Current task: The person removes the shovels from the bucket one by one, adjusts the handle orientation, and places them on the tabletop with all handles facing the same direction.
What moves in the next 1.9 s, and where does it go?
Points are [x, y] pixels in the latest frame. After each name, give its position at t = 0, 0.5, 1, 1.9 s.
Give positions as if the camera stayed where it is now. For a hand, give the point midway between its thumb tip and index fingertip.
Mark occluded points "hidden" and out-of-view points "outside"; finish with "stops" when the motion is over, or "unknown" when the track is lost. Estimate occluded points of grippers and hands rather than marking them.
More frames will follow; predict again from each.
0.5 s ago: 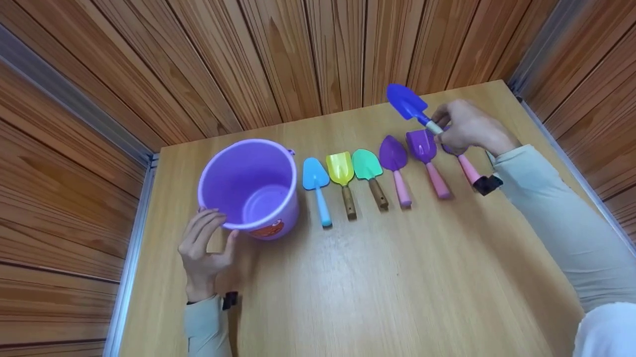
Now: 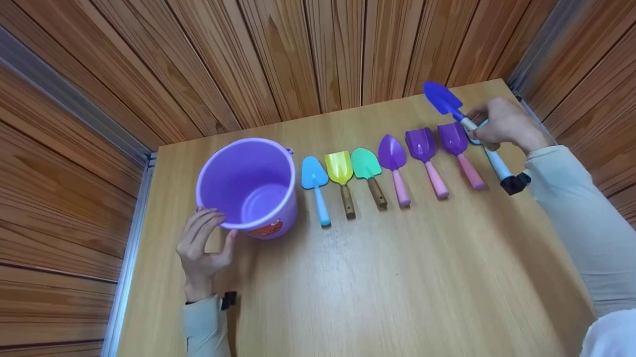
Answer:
dark blue toy shovel with pale handle: [453, 109] [483, 103] [508, 113] [517, 134]
right hand: [471, 131] [500, 125] [522, 133] [531, 150]

